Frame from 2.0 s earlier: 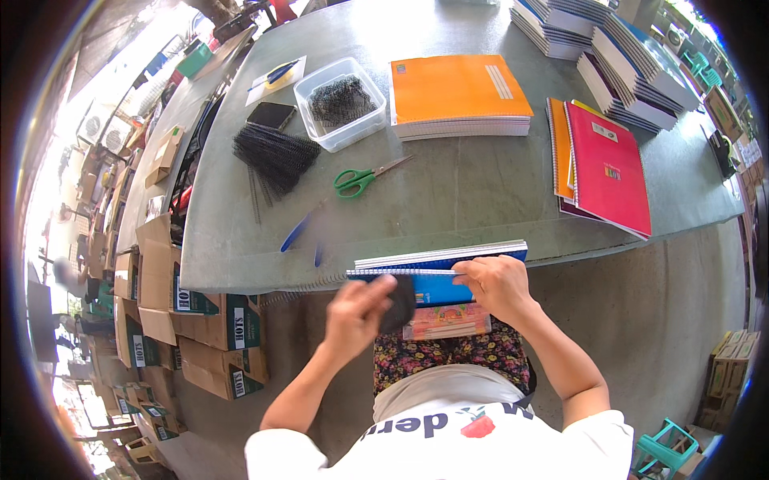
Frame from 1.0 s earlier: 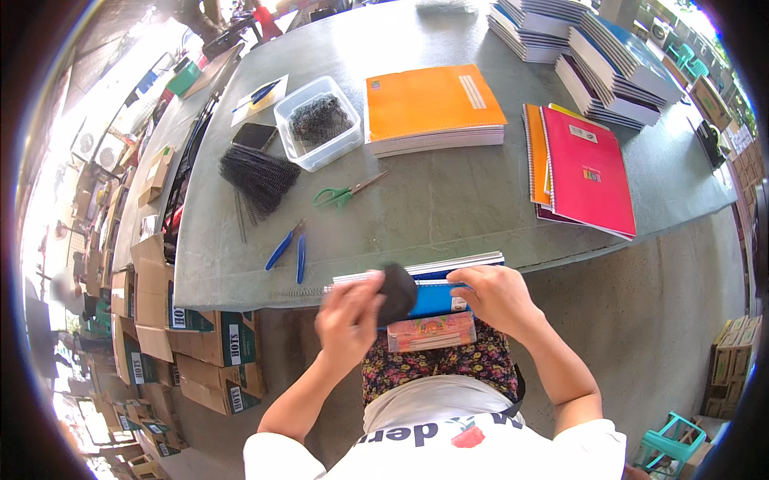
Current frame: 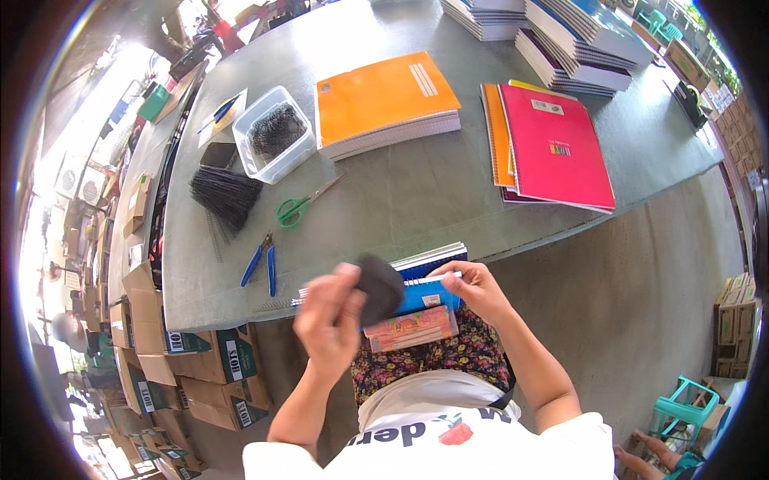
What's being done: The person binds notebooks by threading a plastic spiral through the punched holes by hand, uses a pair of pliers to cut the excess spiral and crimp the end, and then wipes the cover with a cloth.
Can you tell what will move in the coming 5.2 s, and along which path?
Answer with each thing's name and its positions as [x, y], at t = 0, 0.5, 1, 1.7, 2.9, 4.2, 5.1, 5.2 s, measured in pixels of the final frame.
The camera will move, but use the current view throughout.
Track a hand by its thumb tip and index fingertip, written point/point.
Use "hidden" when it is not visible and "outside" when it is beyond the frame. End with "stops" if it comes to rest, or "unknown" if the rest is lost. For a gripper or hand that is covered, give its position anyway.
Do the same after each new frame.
light blue notebook: [406, 298] [393, 305] [396, 306] [378, 310] [382, 309] [403, 301] [645, 152] [637, 164]
dark curved rubbing pad: [377, 289] [386, 256] [333, 238] stops
blue-handled pliers: [262, 259] [262, 259] [262, 259] [262, 259] [304, 335] [286, 291] [262, 261] [262, 261]
black plastic spiral: [373, 289] [381, 290] [385, 301] [374, 298] [357, 288] [384, 290] [628, 176] [624, 178]
left hand: [375, 304]/[381, 283] [370, 266]/[368, 240] [392, 306]/[388, 298] [426, 296]/[420, 284] [307, 346]/[314, 335] [290, 294]/[289, 290] [219, 252]/[212, 254] [204, 249]/[199, 251]
right hand: [441, 277]/[428, 282] [450, 263]/[422, 284] [432, 291]/[425, 284] [437, 295]/[431, 286] [311, 308]/[301, 295] [324, 322]/[319, 316] [670, 176]/[674, 175] [650, 185]/[656, 185]

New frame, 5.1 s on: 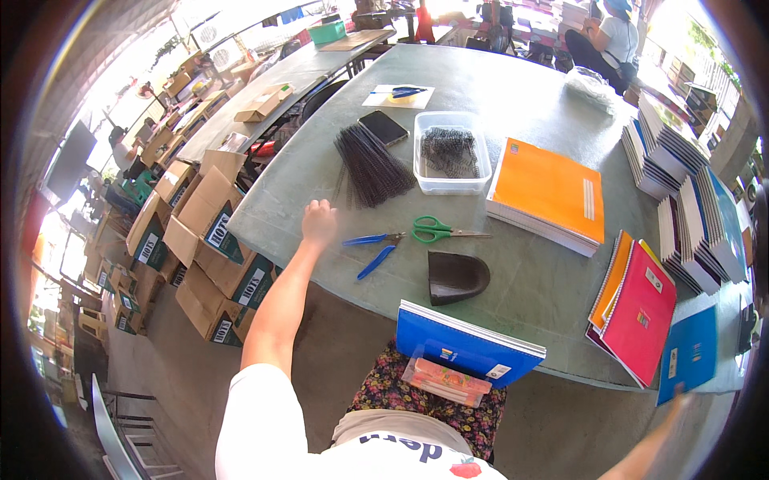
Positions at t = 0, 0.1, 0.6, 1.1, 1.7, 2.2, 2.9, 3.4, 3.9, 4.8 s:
dark blue notebook: [466, 348] [466, 348] [466, 348] [466, 347] [467, 358] [465, 354] [457, 356] [453, 357] stops
black plastic spiral: hidden hidden hidden [339, 175] [281, 163] [388, 326] [387, 326] [386, 331] [388, 332] [381, 336]
left hand: [329, 205]/[321, 202] [317, 192]/[310, 190] [346, 188]/[337, 192] [364, 193]/[352, 195] [246, 191]/[249, 186] [398, 328]/[394, 324] [391, 308]/[380, 332] [395, 319]/[396, 340] [395, 320]/[396, 334] [389, 330]/[391, 321]
right hand: [693, 383]/[697, 384] [675, 382]/[679, 384] [685, 356]/[700, 352] [426, 325]/[433, 303] [412, 343]/[415, 326] [412, 324]/[410, 313] [406, 328]/[410, 321] [407, 327]/[412, 318] [409, 328]/[411, 321] [413, 324]/[414, 315]

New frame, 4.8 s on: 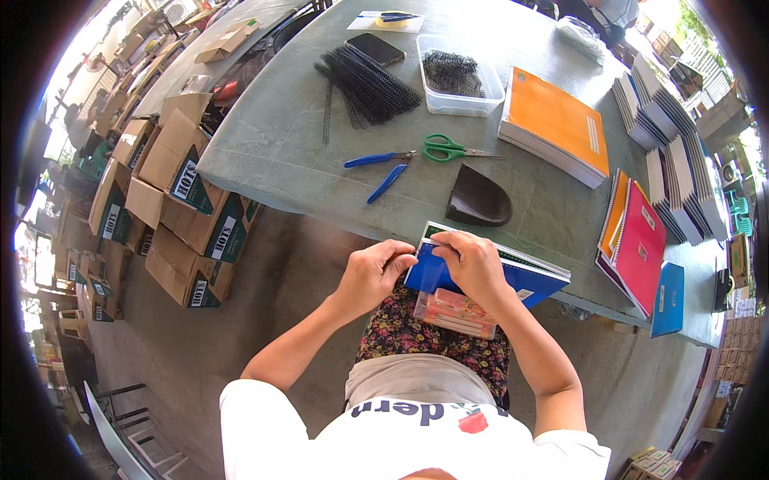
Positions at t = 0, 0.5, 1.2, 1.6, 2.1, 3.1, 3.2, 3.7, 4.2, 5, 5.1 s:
dark curved rubbing pad: [478, 198] [478, 198] [478, 198] [478, 198] [477, 209] [424, 278] [414, 235] [418, 239] [441, 238] [482, 268] [481, 294]
black plastic spiral: [401, 266] [401, 267] [380, 286] [400, 250] [411, 249] [372, 231] [383, 228] [389, 224] [418, 224] [449, 231] [460, 244]
left hand: [411, 258]/[410, 249] [411, 255]/[409, 249] [398, 246]/[397, 234] [403, 240]/[400, 239] [483, 204]/[489, 181] [400, 270]/[417, 257] [385, 240]/[388, 225] [417, 250]/[436, 230] [438, 242]/[457, 225] [476, 268]/[492, 255] [478, 274]/[495, 262]
right hand: [434, 250]/[434, 240] [431, 256]/[429, 245] [425, 259]/[428, 245] [424, 249]/[431, 243] [424, 255]/[423, 241] [482, 274]/[482, 269] [476, 275]/[477, 269] [478, 273]/[479, 264] [481, 272]/[483, 256] [531, 288]/[525, 279] [532, 288]/[525, 279]

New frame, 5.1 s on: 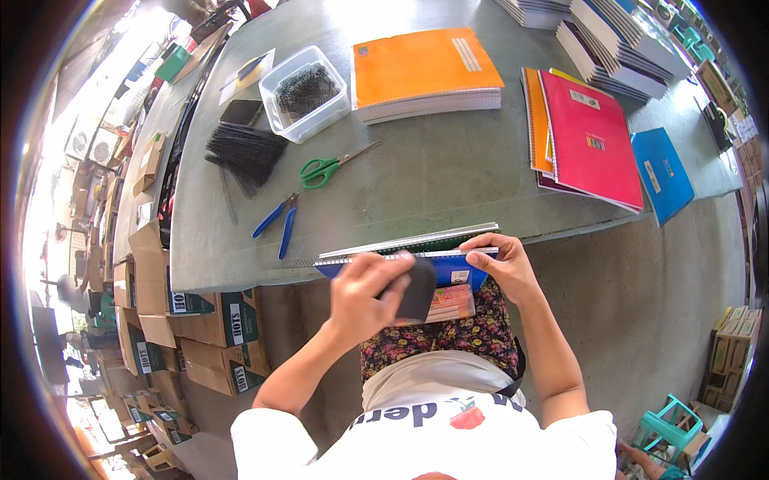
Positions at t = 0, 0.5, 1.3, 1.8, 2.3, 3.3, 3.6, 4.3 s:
dark blue notebook: [423, 270] [425, 272] [424, 276] [409, 274] [388, 277] [389, 282] [394, 278] [409, 278]
dark curved rubbing pad: [413, 288] [427, 279] [387, 185] [373, 186] stops
blue-handled pliers: [282, 220] [282, 220] [282, 220] [282, 220] [282, 220] [317, 281] [313, 287] [281, 260]
black plastic spiral: [354, 258] [381, 255] [413, 257] [405, 256] [382, 255] [381, 254] [387, 249] [393, 269]
left hand: [394, 274]/[398, 257] [413, 272]/[419, 253] [379, 170]/[371, 146] [473, 260]/[472, 244] [481, 260]/[480, 240] [325, 289]/[328, 289] [323, 293]/[330, 297] [301, 262]/[299, 261]
right hand: [465, 256]/[460, 248] [466, 252]/[457, 246] [465, 250]/[448, 256] [458, 271]/[456, 264] [469, 269]/[466, 257] [331, 264]/[313, 263] [338, 261]/[336, 250] [335, 297]/[328, 287]

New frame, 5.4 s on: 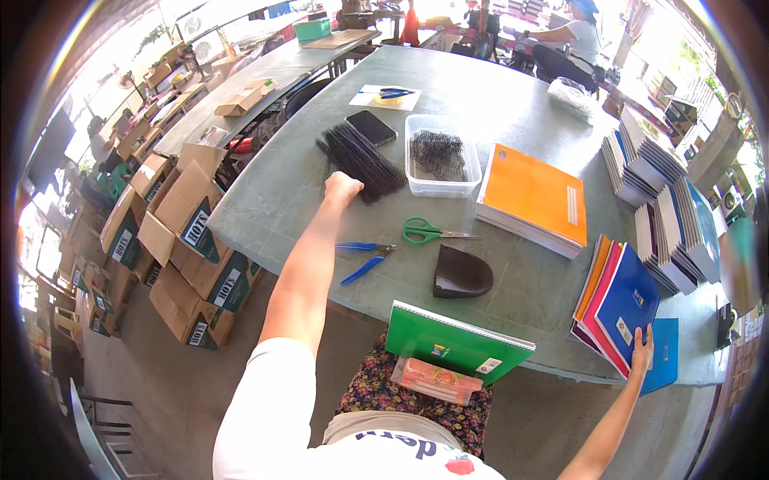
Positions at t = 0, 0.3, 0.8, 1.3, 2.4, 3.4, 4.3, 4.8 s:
dark curved rubbing pad: [460, 272] [460, 272] [460, 272] [460, 272] [460, 272] [460, 272] [443, 249] [400, 339]
black plastic spiral: [330, 172] [339, 168] [257, 209] [387, 324] [392, 312] [374, 309] [371, 303] [359, 298]
left hand: [357, 185]/[345, 190] [350, 178]/[339, 181] [250, 210]/[253, 206] [383, 331]/[388, 304] [394, 303]/[387, 315] [376, 305]/[373, 302] [443, 248]/[434, 217] [388, 320]/[401, 305]
right hand: [635, 330]/[647, 325] [637, 329]/[653, 321] [506, 321]/[510, 312] [407, 318]/[409, 308] [403, 319]/[404, 311] [401, 309]/[407, 301] [408, 319]/[414, 310] [475, 347]/[480, 342]

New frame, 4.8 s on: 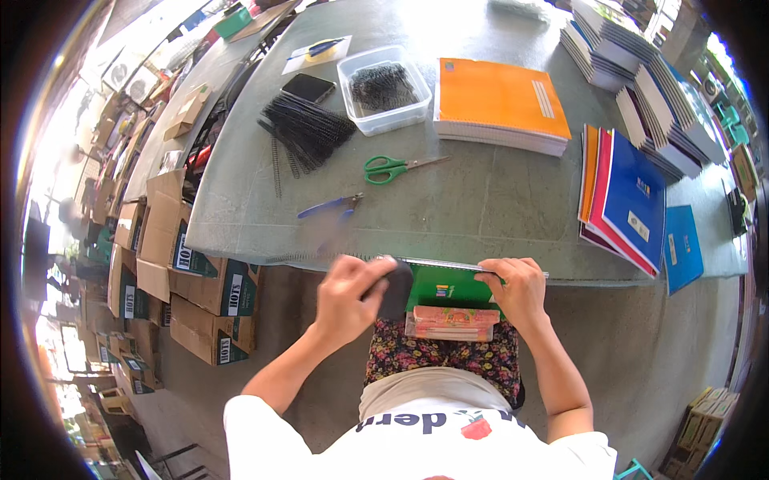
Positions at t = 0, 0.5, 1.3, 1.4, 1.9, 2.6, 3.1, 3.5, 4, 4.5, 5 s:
green notebook: [447, 286] [441, 287] [457, 289] [450, 290] [460, 287] [477, 291] [472, 295] [462, 296] [458, 289] [435, 283] [447, 281]
dark curved rubbing pad: [393, 289] [390, 260] [414, 267] [406, 260] [430, 277] [461, 278] [474, 261] [494, 266] [467, 214] stops
blue-handled pliers: [338, 208] [338, 208] [338, 208] [338, 208] [338, 208] [338, 208] [338, 208] [338, 208] [338, 208] [338, 208] [319, 233]
black plastic spiral: [334, 258] [348, 259] [370, 257] [365, 257] [394, 250] [440, 263] [458, 269] [451, 265] [450, 264] [444, 262] [444, 252]
left hand: [374, 272]/[379, 252] [366, 268]/[368, 251] [392, 256]/[391, 227] [395, 266]/[400, 242] [415, 268]/[422, 252] [450, 279]/[460, 261] [481, 285]/[496, 274] [482, 248]/[490, 232] [498, 281]/[494, 266] [519, 286]/[524, 275] [320, 257]/[314, 231]
right hand: [480, 277]/[484, 270] [467, 274]/[471, 269] [470, 276]/[474, 269] [468, 276]/[472, 270] [480, 281]/[486, 274] [509, 279]/[503, 274] [533, 260]/[491, 275] [523, 265]/[491, 275] [497, 286]/[495, 277] [506, 290]/[505, 278] [387, 259]/[380, 233]

